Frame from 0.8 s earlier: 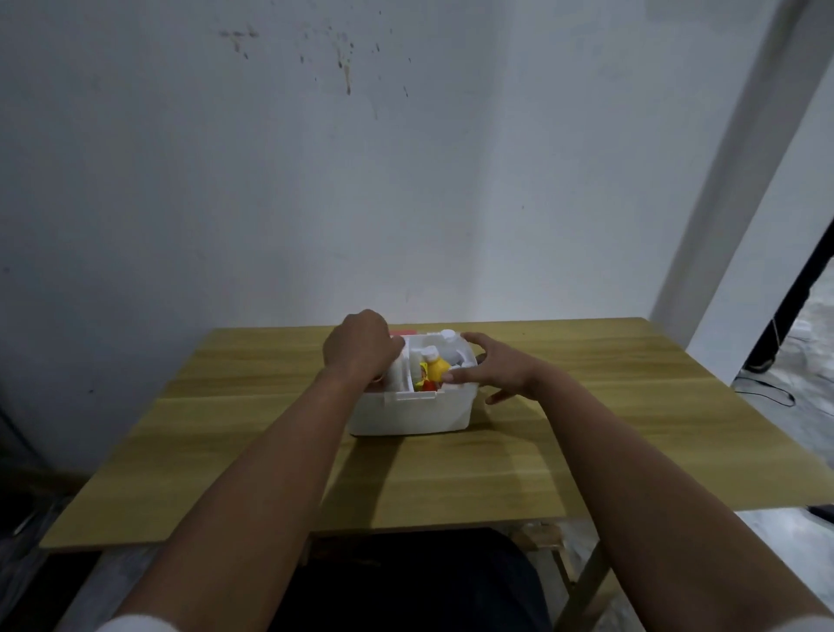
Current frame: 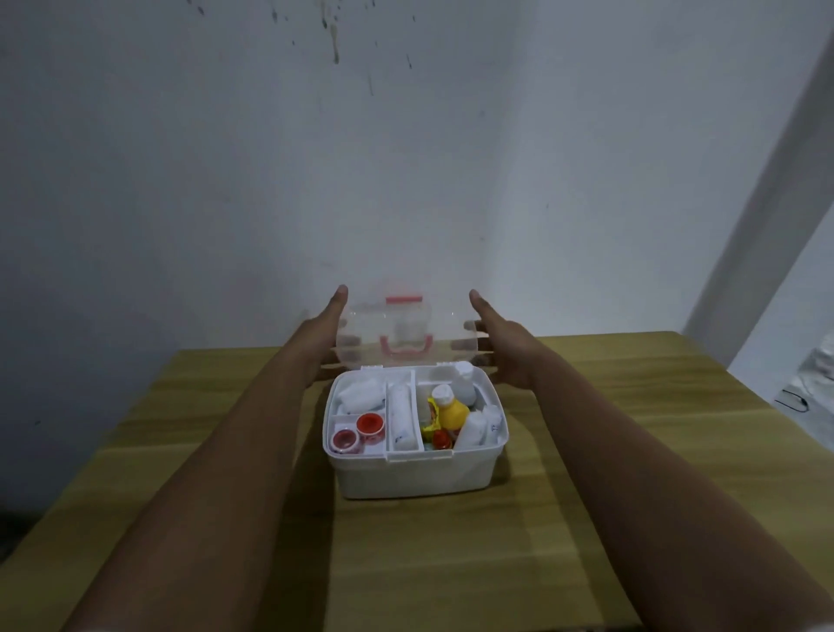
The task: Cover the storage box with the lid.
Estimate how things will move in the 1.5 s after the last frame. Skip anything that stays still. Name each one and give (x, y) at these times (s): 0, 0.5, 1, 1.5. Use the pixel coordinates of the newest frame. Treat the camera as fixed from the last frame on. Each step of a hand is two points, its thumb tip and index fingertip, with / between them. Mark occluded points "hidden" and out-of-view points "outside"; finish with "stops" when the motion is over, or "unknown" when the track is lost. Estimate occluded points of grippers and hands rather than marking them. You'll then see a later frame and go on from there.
clear box lid with red handle and latch: (407, 332) (418, 391) (422, 427) (431, 368)
white storage box with supplies: (414, 437) (414, 437) (420, 457) (429, 405)
left hand: (348, 286)/(355, 324) (363, 326)/(350, 346) (402, 484)/(355, 393) (403, 421)/(372, 340)
right hand: (468, 294)/(460, 333) (491, 327)/(483, 348) (439, 483)/(482, 387) (458, 422)/(488, 343)

